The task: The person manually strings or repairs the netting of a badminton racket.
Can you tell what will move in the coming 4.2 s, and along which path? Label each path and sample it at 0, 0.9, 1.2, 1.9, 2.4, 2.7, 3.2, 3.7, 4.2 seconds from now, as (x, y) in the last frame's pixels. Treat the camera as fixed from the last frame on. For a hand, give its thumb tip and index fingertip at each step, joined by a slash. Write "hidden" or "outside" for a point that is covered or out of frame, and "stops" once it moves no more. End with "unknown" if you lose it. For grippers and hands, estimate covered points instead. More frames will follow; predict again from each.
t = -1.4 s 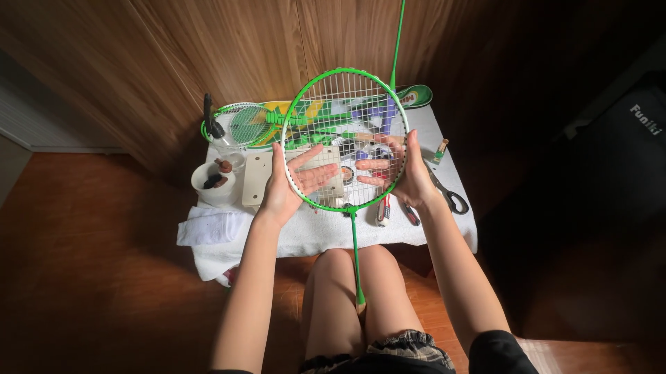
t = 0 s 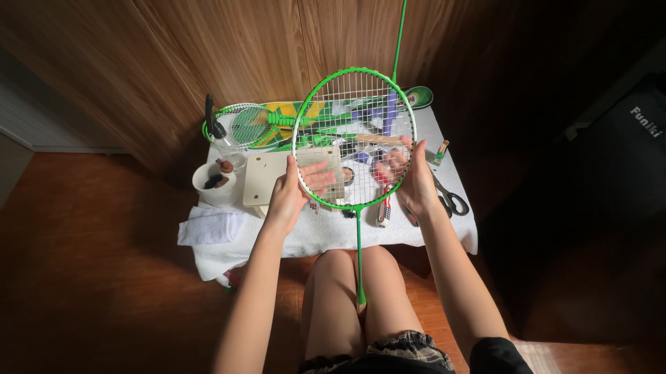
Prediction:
left hand: (289, 157)/(326, 165) (282, 157)/(338, 171) (280, 157)/(336, 170) (279, 157)/(335, 170) (280, 157)/(334, 171) (281, 156)/(337, 175) (281, 154)/(337, 172) (286, 154)/(337, 174) (273, 157)/(324, 175)
right hand: (424, 139)/(402, 137) (425, 143)/(374, 147) (424, 145)/(373, 149) (413, 143)/(383, 139) (411, 146)/(394, 142) (414, 151)/(371, 152) (415, 149)/(373, 151) (414, 149)/(382, 147) (420, 148)/(398, 144)

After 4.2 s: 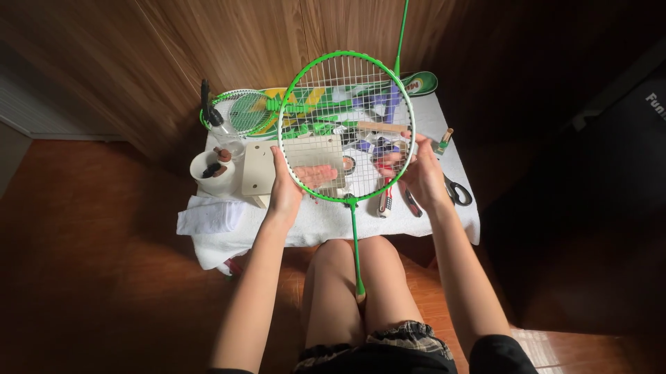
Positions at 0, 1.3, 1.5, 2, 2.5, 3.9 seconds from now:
green and white badminton racket: (349, 154) (351, 150) (349, 151) (349, 151) (347, 151) (347, 116)
left hand: (272, 147)/(325, 166) (278, 144)/(332, 151) (276, 145)/(332, 152) (278, 144)/(323, 152) (274, 145)/(318, 151) (264, 103)/(318, 120)
right hand: (424, 138)/(401, 134) (418, 137)/(374, 138) (417, 138)/(372, 140) (416, 139)/(386, 137) (408, 141)/(394, 132) (422, 102)/(374, 112)

